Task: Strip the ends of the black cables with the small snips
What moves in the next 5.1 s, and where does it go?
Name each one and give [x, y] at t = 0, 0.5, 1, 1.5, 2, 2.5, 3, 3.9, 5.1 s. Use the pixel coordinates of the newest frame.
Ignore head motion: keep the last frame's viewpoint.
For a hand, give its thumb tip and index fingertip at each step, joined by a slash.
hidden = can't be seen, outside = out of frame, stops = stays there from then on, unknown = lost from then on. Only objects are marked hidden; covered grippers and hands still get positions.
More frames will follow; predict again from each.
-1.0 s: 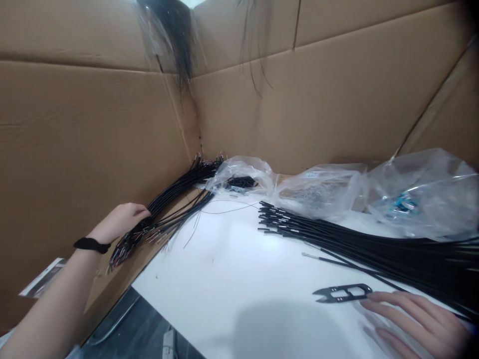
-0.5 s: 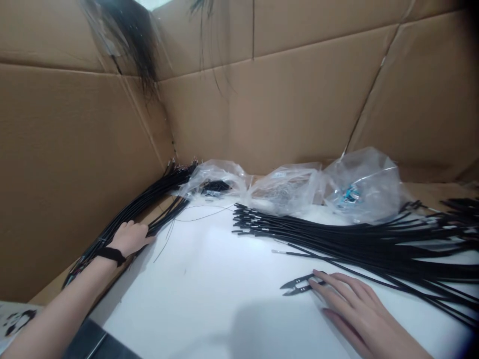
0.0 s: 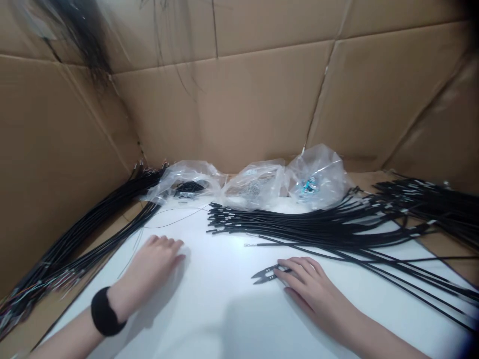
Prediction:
small black snips: [269, 273] [277, 281] stops
black cable with frayed shielding: hidden hidden hidden [315, 239] [306, 237] [301, 229] [328, 235] [335, 237] [332, 240]
left hand: [180, 252]/[176, 253] [246, 250]/[243, 249] [253, 240]/[250, 241] [254, 213]/[249, 216] [257, 220]/[252, 223] [257, 220]/[256, 221] [255, 219]/[249, 229] [258, 217]/[253, 224] [251, 220]/[246, 228]
right hand: [290, 284]/[275, 275] [298, 281]/[285, 275] [292, 250]/[287, 251] [294, 220]/[279, 217] [287, 221]/[272, 218] [263, 223]/[263, 226] [260, 228]/[259, 230] [261, 226]/[261, 220] [265, 215]/[265, 223]

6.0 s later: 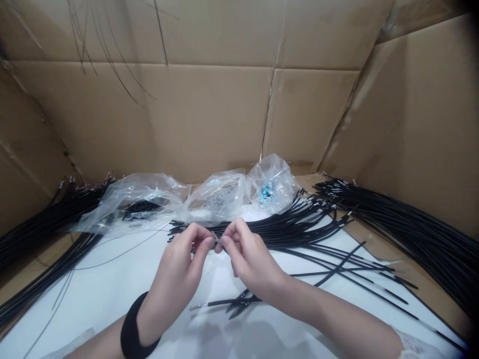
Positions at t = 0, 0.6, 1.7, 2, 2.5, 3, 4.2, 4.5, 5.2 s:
left hand: [212, 239]/[208, 246] [217, 241]/[216, 238] [219, 244]/[216, 254] [223, 252]/[217, 261] [219, 238]/[220, 245] [218, 249]/[209, 259] [202, 226]/[196, 237] [205, 233]/[200, 237] [207, 241]/[210, 235]
right hand: [224, 238]/[226, 242] [227, 230]/[227, 231] [224, 236]/[228, 246] [225, 237]/[228, 247] [219, 235]/[224, 247] [216, 238]/[222, 246] [218, 239]/[223, 241] [217, 242]/[218, 243] [215, 239]/[211, 239]

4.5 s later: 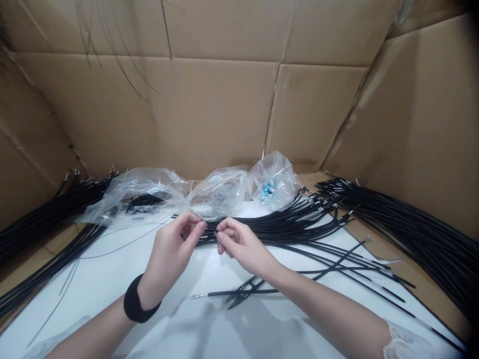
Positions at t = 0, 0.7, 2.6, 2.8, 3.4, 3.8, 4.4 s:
black cable with frayed shielding: [283, 248] [286, 250] [283, 252] [280, 253] [260, 281] stops
left hand: [206, 226]/[202, 230] [209, 234]/[211, 228] [147, 171]/[150, 175] [198, 230]/[196, 222] [199, 230]/[195, 238] [194, 229]/[192, 235] [213, 229]/[215, 234]
right hand: [218, 235]/[218, 236] [216, 232]/[212, 232] [204, 214]/[215, 220] [205, 221]/[211, 225] [206, 230]/[201, 226] [205, 222]/[207, 225] [214, 207]/[215, 209]

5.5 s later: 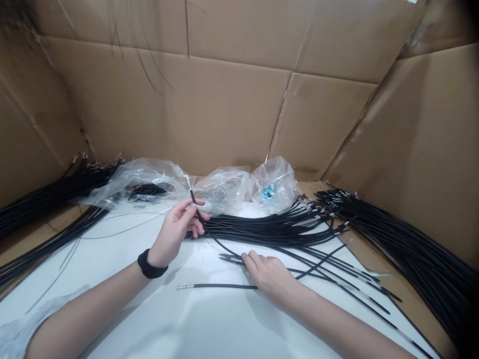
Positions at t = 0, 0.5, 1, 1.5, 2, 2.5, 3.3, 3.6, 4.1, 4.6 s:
small black snips: [238, 260] [259, 217] [247, 179] [243, 196] [237, 195] [235, 183] [240, 183] stops
black cable with frayed shielding: [243, 259] [257, 268] [259, 261] [263, 264] [260, 264] [250, 266] [234, 274] [239, 261] [220, 282] [238, 266]
left hand: [199, 205]/[203, 204] [208, 199]/[212, 202] [218, 198]/[221, 205] [222, 209]/[224, 211] [220, 206]/[219, 212] [217, 186]/[217, 185] [224, 179]/[223, 187] [223, 181]/[222, 184] [225, 180]/[226, 187] [222, 179]/[217, 171]
right hand: [250, 265]/[243, 257] [268, 222]/[265, 235] [243, 184]/[247, 195] [241, 199]/[246, 212] [233, 197]/[241, 211] [231, 182]/[233, 195] [237, 185]/[238, 194] [237, 184]/[238, 194] [239, 185]/[242, 195] [239, 182]/[240, 191]

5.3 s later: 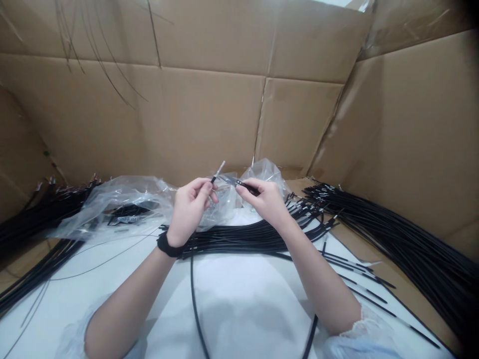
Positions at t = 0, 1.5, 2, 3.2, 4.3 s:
small black snips: [241, 184] [335, 226] [305, 236] [228, 197] [222, 200]
black cable with frayed shielding: [195, 304] hidden [202, 161] [247, 281] [240, 260]
right hand: [238, 188]/[240, 192] [322, 235]/[315, 264] [289, 235]/[279, 246] [229, 205]/[238, 198] [223, 205]/[227, 199]

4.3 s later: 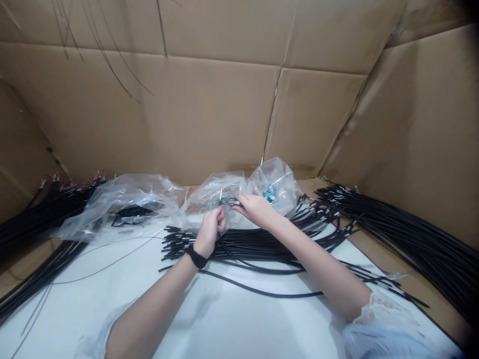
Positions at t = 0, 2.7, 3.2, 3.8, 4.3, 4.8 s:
small black snips: [232, 202] [228, 209] [234, 206] [239, 198] [239, 210] [229, 213]
black cable with frayed shielding: [251, 267] [253, 281] [253, 281] [253, 281] [257, 283] [253, 291]
right hand: [234, 208]/[237, 202] [229, 213]/[233, 213] [232, 210]/[237, 210] [238, 205]/[242, 202] [237, 214]/[243, 210] [230, 219]/[237, 214]

